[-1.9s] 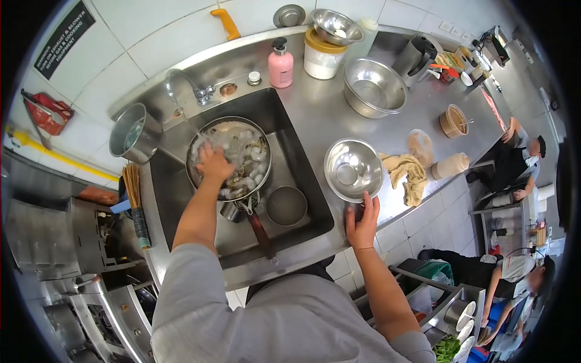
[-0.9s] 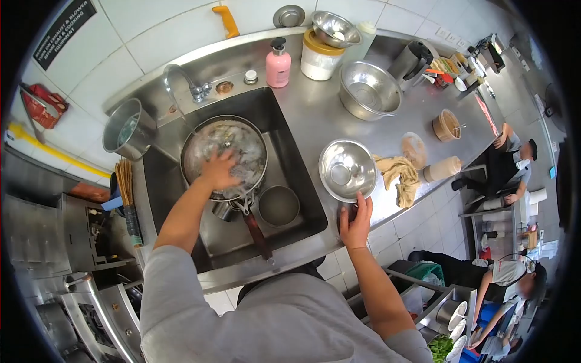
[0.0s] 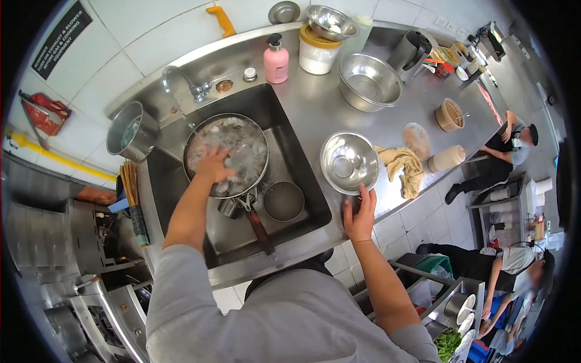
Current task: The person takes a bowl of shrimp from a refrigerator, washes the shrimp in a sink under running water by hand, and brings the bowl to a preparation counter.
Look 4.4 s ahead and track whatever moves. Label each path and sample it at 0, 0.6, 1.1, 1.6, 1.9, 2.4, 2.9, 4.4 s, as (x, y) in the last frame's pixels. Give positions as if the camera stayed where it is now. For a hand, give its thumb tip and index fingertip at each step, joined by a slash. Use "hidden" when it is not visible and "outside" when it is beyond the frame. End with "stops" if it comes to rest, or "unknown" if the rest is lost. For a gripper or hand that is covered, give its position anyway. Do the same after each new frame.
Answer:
raw shrimp: (231, 154) (233, 156) (198, 122) (228, 152) (228, 153) (229, 152) (232, 156) (203, 132)
left hand: (236, 171)/(230, 147) (222, 166)/(219, 144) (203, 122)/(206, 110) (227, 134)/(219, 128) (234, 148)/(223, 134) (235, 158)/(225, 145) (245, 177)/(233, 149) (200, 122)/(200, 118)

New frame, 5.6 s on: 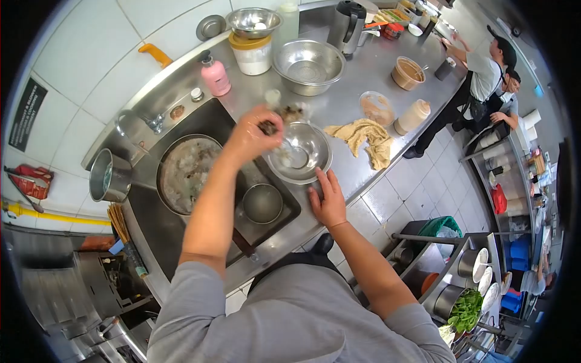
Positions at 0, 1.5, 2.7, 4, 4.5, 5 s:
raw shrimp: (284, 118) (202, 172) (165, 150) (201, 179) (200, 190) (158, 152)
left hand: (277, 135)/(276, 128) (208, 180)/(198, 171) (167, 136)/(166, 127) (208, 174)/(200, 166) (207, 195)/(198, 178) (159, 147)/(156, 136)

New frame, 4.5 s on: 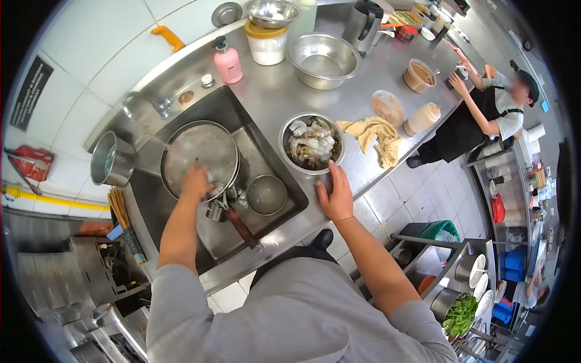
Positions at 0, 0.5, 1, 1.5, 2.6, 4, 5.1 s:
raw shrimp: (204, 178) (165, 136) (291, 121) (324, 140) (310, 145) (310, 145) (326, 143)
left hand: (212, 183)/(203, 165) (166, 131)/(164, 120) (290, 129)/(294, 110) (313, 148)/(328, 132) (272, 211)/(273, 203) (210, 181)/(209, 172) (318, 142)/(308, 118)

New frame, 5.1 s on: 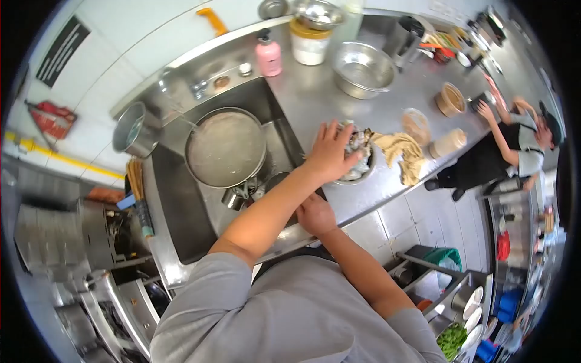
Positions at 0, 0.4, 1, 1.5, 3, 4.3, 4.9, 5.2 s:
raw shrimp: (355, 151) (343, 150) (343, 150) (343, 150) (343, 150) (343, 150) (347, 151) (352, 158)
frying pan with brown handle: (226, 148) (226, 148) (226, 148) (226, 148) (224, 169) (231, 142) stops
left hand: (348, 148)/(343, 124) (243, 159)/(233, 151) (179, 90)/(181, 99) (220, 190)/(230, 197) (217, 262)/(212, 257) (205, 83)/(209, 83) (317, 142)/(320, 143) (324, 166)/(329, 161)
right hand: (297, 203)/(296, 195) (297, 202)/(297, 193) (296, 204)/(296, 195) (297, 204)/(296, 195) (296, 205)/(294, 197) (300, 202)/(300, 194) (318, 216)/(320, 207) (426, 265)/(433, 258)

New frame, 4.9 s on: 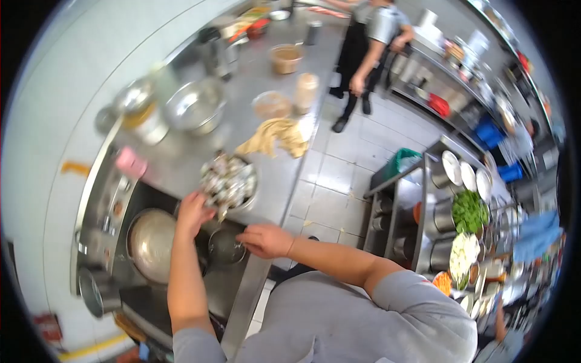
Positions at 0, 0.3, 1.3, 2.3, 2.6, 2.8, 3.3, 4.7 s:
small steel bowl: (229, 181) (235, 182) hidden (451, 84) (458, 89) (470, 97) (493, 125) (522, 214)
raw shrimp: (228, 180) (235, 181) hidden (450, 84) (457, 89) (469, 97) (493, 125) (522, 214)
left hand: (203, 194)/(208, 192) (222, 206)/(224, 199) unknown
right hand: (249, 243)/(243, 237) (372, 192)/(371, 182) unknown

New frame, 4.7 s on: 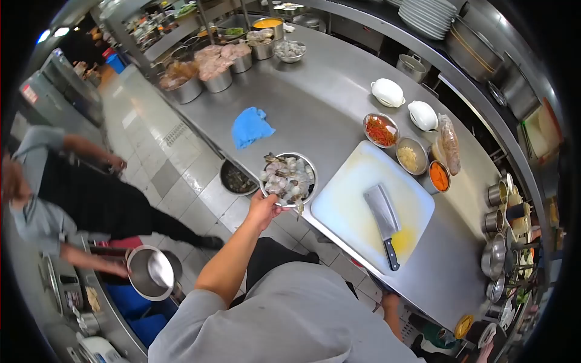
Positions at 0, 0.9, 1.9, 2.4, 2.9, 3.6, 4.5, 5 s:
small steel bowl: (288, 180) (291, 120) (315, 149) stops
raw shrimp: (287, 179) (291, 120) (315, 149) stops
cleaver with black handle: (383, 216) (383, 216) (383, 216) (383, 216) (383, 216) (380, 223) (342, 292) hidden
left hand: (277, 194)/(277, 187) (269, 104)/(282, 108) (279, 107)/(285, 105) (289, 151)/(296, 148) (265, 123)/(270, 116) (278, 180)/(284, 174) (376, 273)/(395, 264) (379, 268)/(397, 258)
right hand: (385, 287)/(385, 289) (283, 133)/(297, 114) (340, 189)/(355, 185) (339, 191)/(353, 187) (337, 191)/(350, 189) (371, 257)/(381, 256) (332, 311)/(335, 313) (360, 245)/(365, 246)

